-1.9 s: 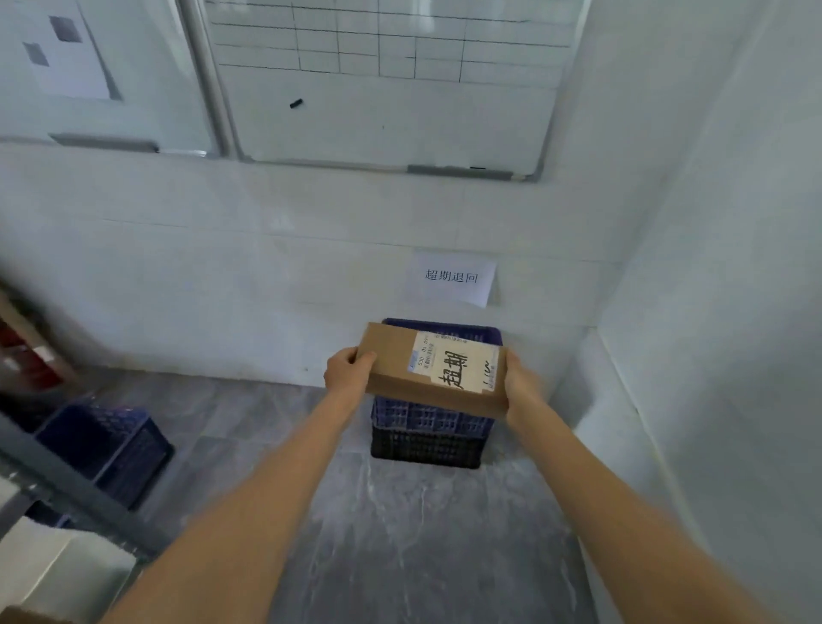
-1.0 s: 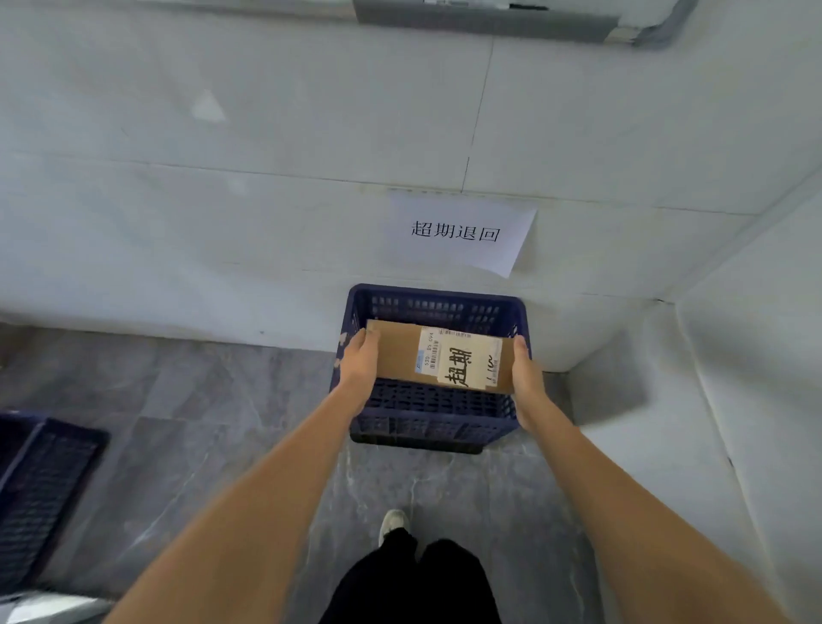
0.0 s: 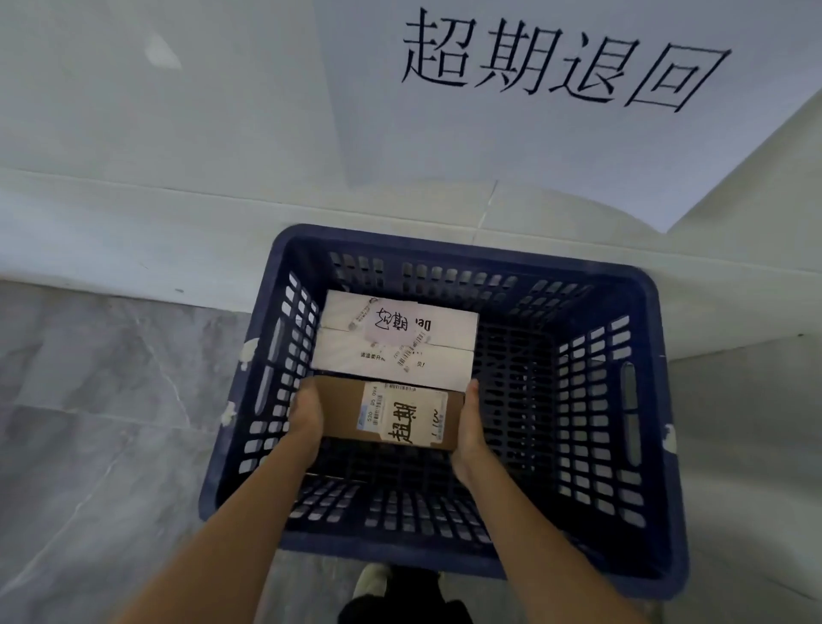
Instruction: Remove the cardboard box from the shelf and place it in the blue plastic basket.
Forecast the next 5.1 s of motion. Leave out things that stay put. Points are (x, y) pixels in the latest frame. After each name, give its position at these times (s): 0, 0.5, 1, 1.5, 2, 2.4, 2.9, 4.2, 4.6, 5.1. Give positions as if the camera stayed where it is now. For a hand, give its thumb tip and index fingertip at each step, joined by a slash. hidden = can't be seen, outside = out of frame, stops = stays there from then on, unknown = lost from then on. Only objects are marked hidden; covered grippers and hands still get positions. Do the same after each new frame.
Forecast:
left hand: (306, 376)/(319, 384) (310, 368)/(309, 373) outside unknown
right hand: (474, 378)/(435, 392) (496, 373)/(478, 391) (206, 118)/(319, 104) unknown

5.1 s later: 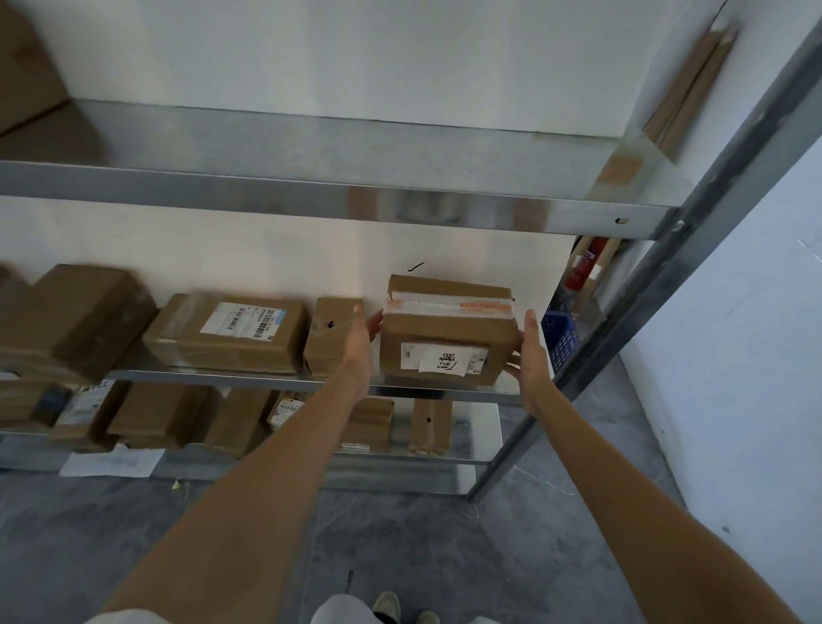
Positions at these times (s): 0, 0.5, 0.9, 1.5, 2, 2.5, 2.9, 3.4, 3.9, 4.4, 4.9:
flat cardboard box with printed logo and handwritten label: (450, 332) (450, 333) (456, 346) (493, 407) (725, 621) outside outside outside outside outside outside
left hand: (360, 310)/(393, 316) (376, 313)/(401, 319) (394, 327)/(413, 332) (431, 362)/(450, 377) (663, 503)/(666, 533) outside outside outside outside outside outside
right hand: (526, 314)/(500, 324) (512, 314)/(498, 329) (514, 326)/(502, 343) (557, 395)/(546, 411) outside/(782, 619) outside outside outside outside outside outside

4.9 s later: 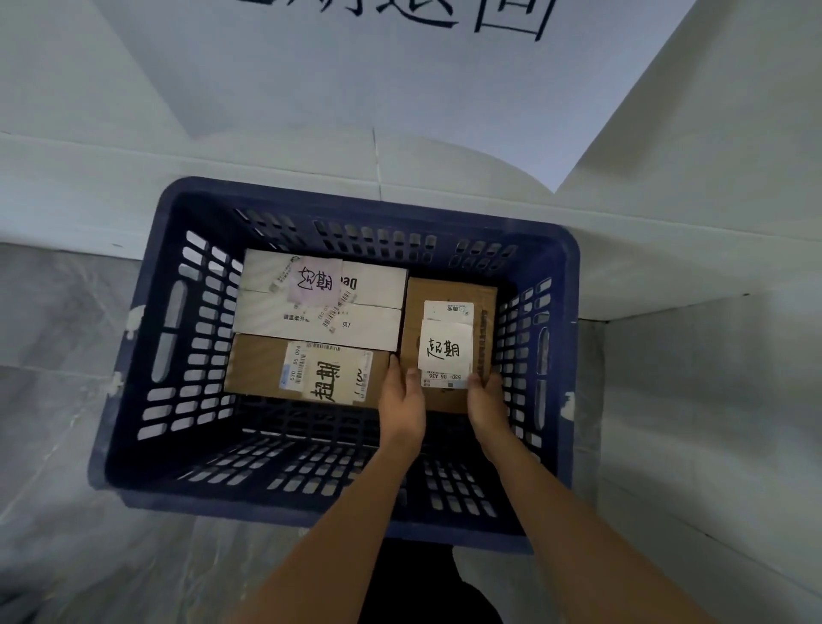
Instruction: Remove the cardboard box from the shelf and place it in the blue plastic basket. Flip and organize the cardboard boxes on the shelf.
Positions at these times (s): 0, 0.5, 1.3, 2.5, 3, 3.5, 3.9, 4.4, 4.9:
flat cardboard box with printed logo and handwritten label: (447, 344) (468, 324) hidden hidden hidden hidden hidden hidden hidden
left hand: (411, 367)/(390, 354) (223, 322)/(157, 266) unknown
right hand: (477, 374)/(483, 365) (306, 327)/(354, 246) unknown

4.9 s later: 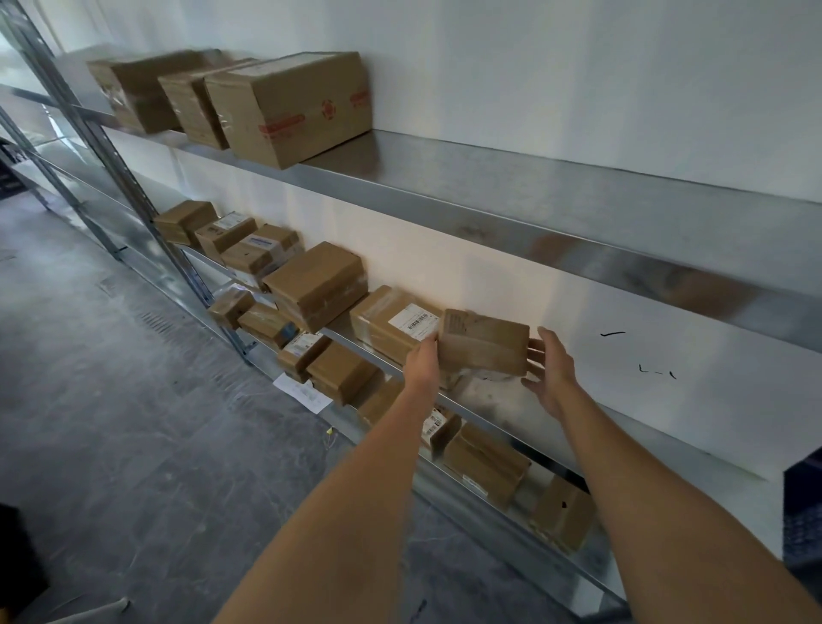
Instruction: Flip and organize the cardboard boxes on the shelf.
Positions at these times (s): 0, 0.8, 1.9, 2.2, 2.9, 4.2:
small cardboard box with black dot and label: (483, 345) (505, 339) (530, 385) (516, 387) (531, 395) (524, 390)
left hand: (431, 340)/(444, 336) (456, 323)/(466, 332) (514, 343)/(505, 355) (494, 369)/(497, 374) (479, 344)/(486, 352) (367, 306)/(369, 305)
right hand: (535, 332)/(520, 342) (543, 325)/(533, 348) (554, 371)/(539, 398) (532, 384)/(524, 393) (564, 378)/(579, 391) (461, 340)/(460, 340)

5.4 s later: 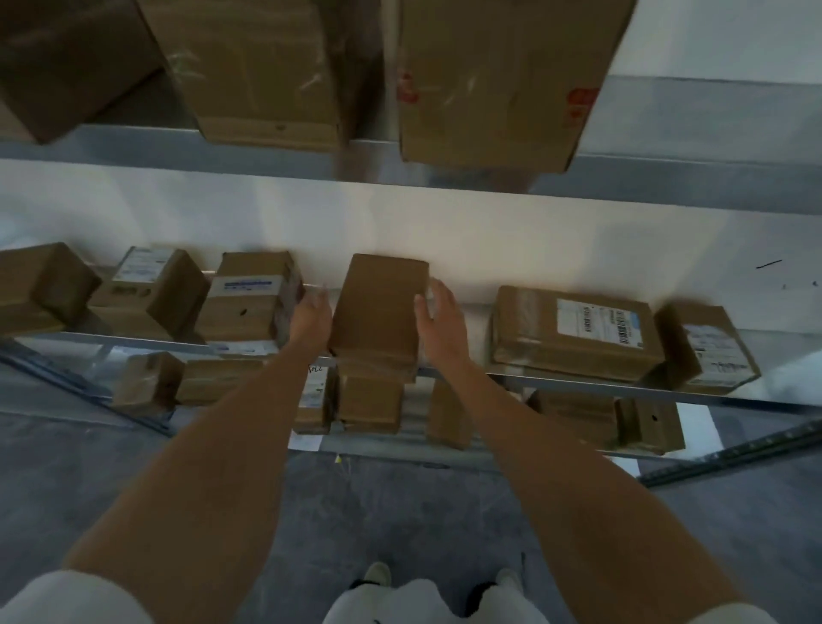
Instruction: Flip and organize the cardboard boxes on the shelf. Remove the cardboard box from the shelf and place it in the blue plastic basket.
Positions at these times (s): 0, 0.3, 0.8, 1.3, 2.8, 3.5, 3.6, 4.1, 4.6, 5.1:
thick cardboard box with handwritten label: (379, 313) (383, 314) (414, 310) (431, 311) (417, 335) (393, 331) (392, 329) (388, 344) (399, 341) (503, 351)
left hand: (321, 288)/(321, 299) (333, 300)/(344, 320) (377, 300)/(371, 311) (408, 291)/(408, 317) (382, 293)/(367, 282) (356, 338)/(319, 335) (353, 328)/(320, 338) (341, 329)/(359, 333) (339, 335)/(356, 320) (446, 344)/(470, 343)
right hand: (421, 295)/(434, 276) (399, 313)/(419, 291) (416, 287)/(450, 306) (472, 298)/(452, 307) (451, 312)/(477, 332) (418, 359)/(472, 319) (415, 361)/(453, 319) (404, 351)/(421, 363) (437, 371)/(450, 351) (571, 387)/(570, 370)

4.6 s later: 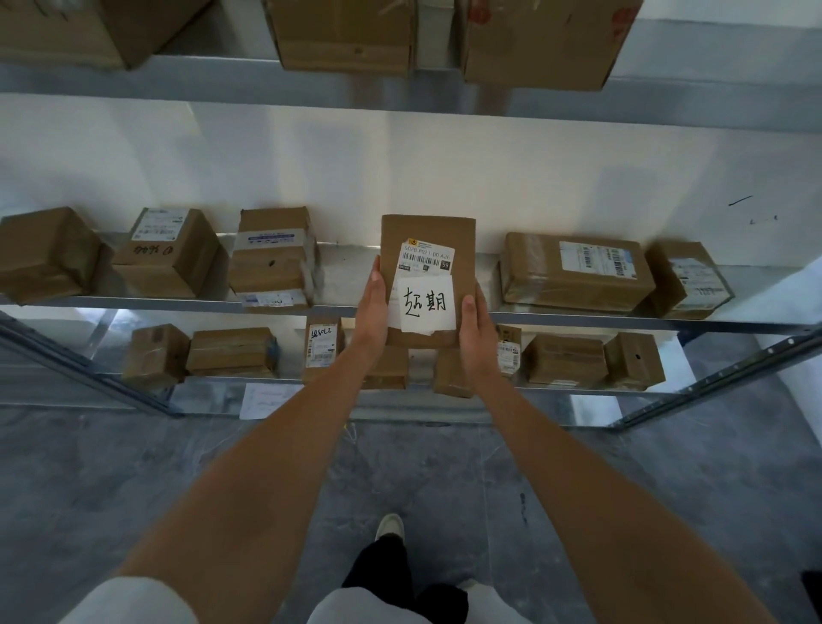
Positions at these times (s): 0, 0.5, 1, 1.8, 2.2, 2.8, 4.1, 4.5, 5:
thick cardboard box with handwritten label: (426, 280) (531, 282) (790, 383) outside outside outside outside outside outside
left hand: (378, 272)/(387, 262) (480, 271)/(495, 274) (759, 341)/(734, 349) outside outside outside outside outside outside
right hand: (468, 301)/(475, 285) (591, 300)/(586, 290) outside outside outside outside outside outside outside

